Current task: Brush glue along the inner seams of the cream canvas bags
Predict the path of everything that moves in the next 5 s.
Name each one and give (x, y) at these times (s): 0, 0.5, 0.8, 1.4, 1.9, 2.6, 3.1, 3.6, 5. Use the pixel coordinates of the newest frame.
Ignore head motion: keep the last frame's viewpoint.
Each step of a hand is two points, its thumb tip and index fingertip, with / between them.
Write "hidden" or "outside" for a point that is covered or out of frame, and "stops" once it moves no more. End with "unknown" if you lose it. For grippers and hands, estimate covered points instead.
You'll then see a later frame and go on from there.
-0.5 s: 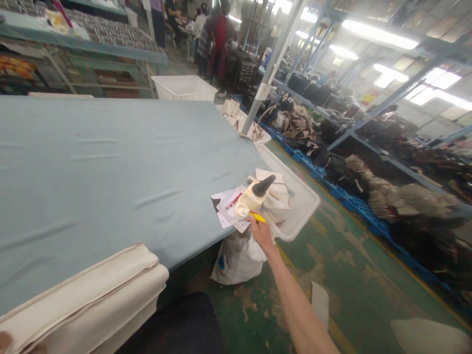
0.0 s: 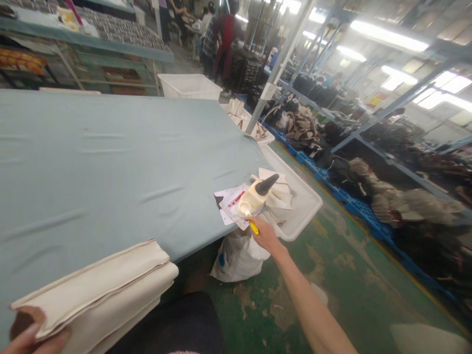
yellow-handled glue brush: (253, 226) (258, 226) (262, 226) (152, 266) outside outside outside outside outside
cream canvas bag with brown trim: hidden (132, 301) (134, 292) outside outside outside (3, 339) outside outside

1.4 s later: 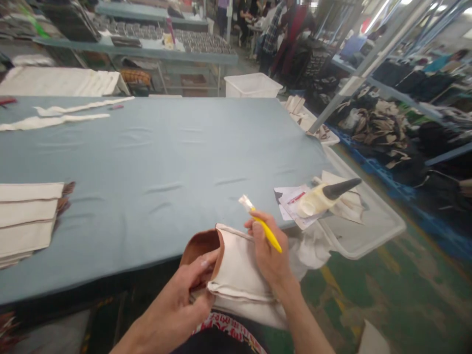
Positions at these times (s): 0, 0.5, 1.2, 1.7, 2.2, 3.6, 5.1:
yellow-handled glue brush: (262, 224) (234, 246) (279, 259) (278, 274) (272, 293) (252, 276) (229, 276)
cream canvas bag with brown trim: (235, 270) (199, 276) (201, 256) (198, 236) (193, 236) (188, 242) (193, 275)
left hand: (222, 287)/(237, 252) (187, 297)/(196, 292) (189, 279)/(185, 309) (188, 268)/(203, 281) (188, 264)/(202, 273) (181, 260)/(182, 283) (182, 267)/(200, 257)
right hand: (258, 225)/(251, 216) (225, 244)/(220, 227) (283, 247)/(267, 253) (279, 255)/(270, 268) (263, 273)/(257, 286) (256, 257)/(249, 272) (241, 263)/(231, 269)

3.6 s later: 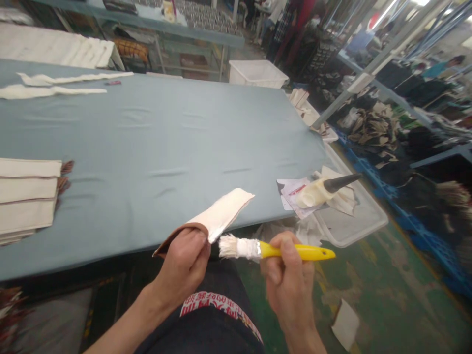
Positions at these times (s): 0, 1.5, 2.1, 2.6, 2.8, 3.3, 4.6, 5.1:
yellow-handled glue brush: (277, 251) (264, 248) (260, 267) (271, 251) (273, 246) (273, 213) (305, 253) (272, 255)
cream canvas bag with brown trim: (210, 222) (224, 249) (228, 238) (214, 252) (211, 248) (209, 252) (210, 250) (213, 241)
left hand: (205, 238)/(207, 258) (217, 240)/(226, 235) (213, 253)/(220, 257) (201, 251)/(213, 236) (200, 253)/(207, 233) (198, 258)/(211, 239) (213, 258)/(213, 276) (204, 257)/(215, 264)
right hand: (283, 234)/(271, 248) (280, 236)/(262, 243) (275, 254)/(254, 261) (280, 238)/(264, 243) (287, 236)/(270, 240) (265, 207)/(261, 199) (317, 234)/(295, 249) (286, 228)/(271, 252)

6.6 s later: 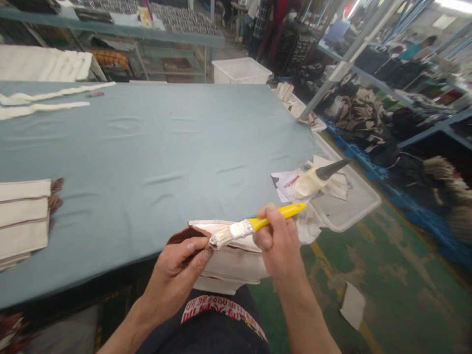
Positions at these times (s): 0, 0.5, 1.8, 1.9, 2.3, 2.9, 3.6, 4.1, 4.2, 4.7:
yellow-handled glue brush: (258, 224) (270, 220) (288, 234) (282, 236) (280, 254) (288, 268) (272, 247) (260, 245) (273, 236) (259, 219)
cream canvas bag with brown trim: (225, 259) (224, 245) (221, 246) (224, 243) (226, 250) (225, 246) (223, 257) (214, 257) (216, 257) (217, 262)
left hand: (212, 247)/(223, 253) (207, 246)/(219, 250) (207, 224)/(219, 221) (209, 227)/(221, 218) (223, 234)/(231, 219) (226, 234)/(231, 218) (221, 239)/(228, 224) (212, 238)/(223, 225) (213, 241)/(223, 225) (223, 252)/(231, 232)
right hand: (266, 204)/(262, 221) (270, 204)/(259, 221) (287, 221)/(269, 234) (276, 227)/(262, 234) (264, 246)/(252, 244) (265, 258)/(254, 254) (263, 254)/(248, 249) (251, 245)/(239, 241) (254, 232)/(244, 225) (251, 215)/(243, 206)

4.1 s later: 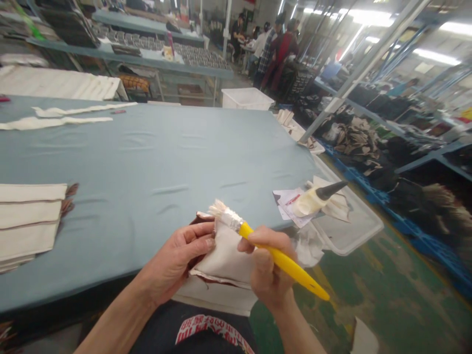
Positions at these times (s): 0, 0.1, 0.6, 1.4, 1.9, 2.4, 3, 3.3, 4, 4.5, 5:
yellow-handled glue brush: (267, 249) (278, 241) (265, 229) (322, 215) (322, 231) (296, 240) (298, 233) (294, 225) (311, 208) (323, 212) (310, 225)
cream canvas bag with brown trim: (224, 261) (226, 260) (227, 266) (267, 259) (254, 262) (251, 236) (251, 228) (248, 225) (265, 233) (272, 245) (271, 251)
left hand: (225, 241)/(231, 232) (225, 244)/(232, 232) (235, 254)/(240, 239) (255, 271)/(263, 280) (245, 267)/(248, 283) (245, 256)/(253, 271) (243, 244)/(253, 252) (243, 238)/(251, 247) (252, 214)/(252, 221) (259, 223)/(260, 223) (258, 228)/(258, 225)
right hand: (260, 248)/(249, 245) (262, 238)/(253, 231) (258, 224)/(250, 216) (317, 205)/(299, 202) (329, 218)/(311, 232) (303, 222)/(290, 241) (300, 215)/(287, 233) (298, 212)/(286, 229) (314, 197)/(300, 212) (313, 210)/(299, 214) (304, 220)/(293, 224)

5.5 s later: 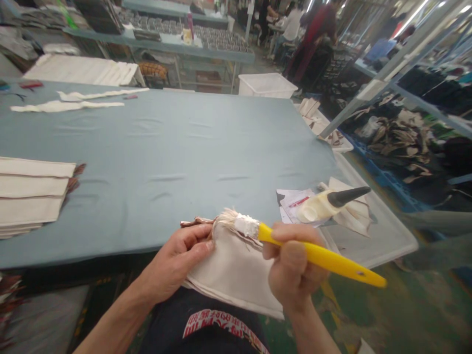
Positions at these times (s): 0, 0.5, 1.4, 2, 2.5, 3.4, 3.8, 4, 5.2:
yellow-handled glue brush: (299, 247) (334, 278) (290, 251) (289, 247) (255, 228) (220, 277) (202, 325) (206, 323) (232, 302)
cream canvas bag with brown trim: (235, 268) (235, 271) (236, 271) (226, 272) (184, 264) (154, 257) (153, 247) (156, 247) (176, 302)
left hand: (219, 244)/(230, 236) (216, 249)/(228, 237) (229, 252)/(236, 240) (211, 247)/(221, 234) (149, 234)/(185, 238) (136, 276)/(126, 302) (132, 278)/(135, 303) (135, 278)/(142, 299) (173, 264)/(186, 267)
right hand: (284, 244)/(268, 243) (314, 266)/(293, 264) (277, 244)/(260, 243) (275, 242)/(259, 233) (240, 220)/(235, 212) (230, 259)/(216, 264) (207, 298)/(190, 309) (207, 301)/(190, 313) (217, 281)/(203, 280)

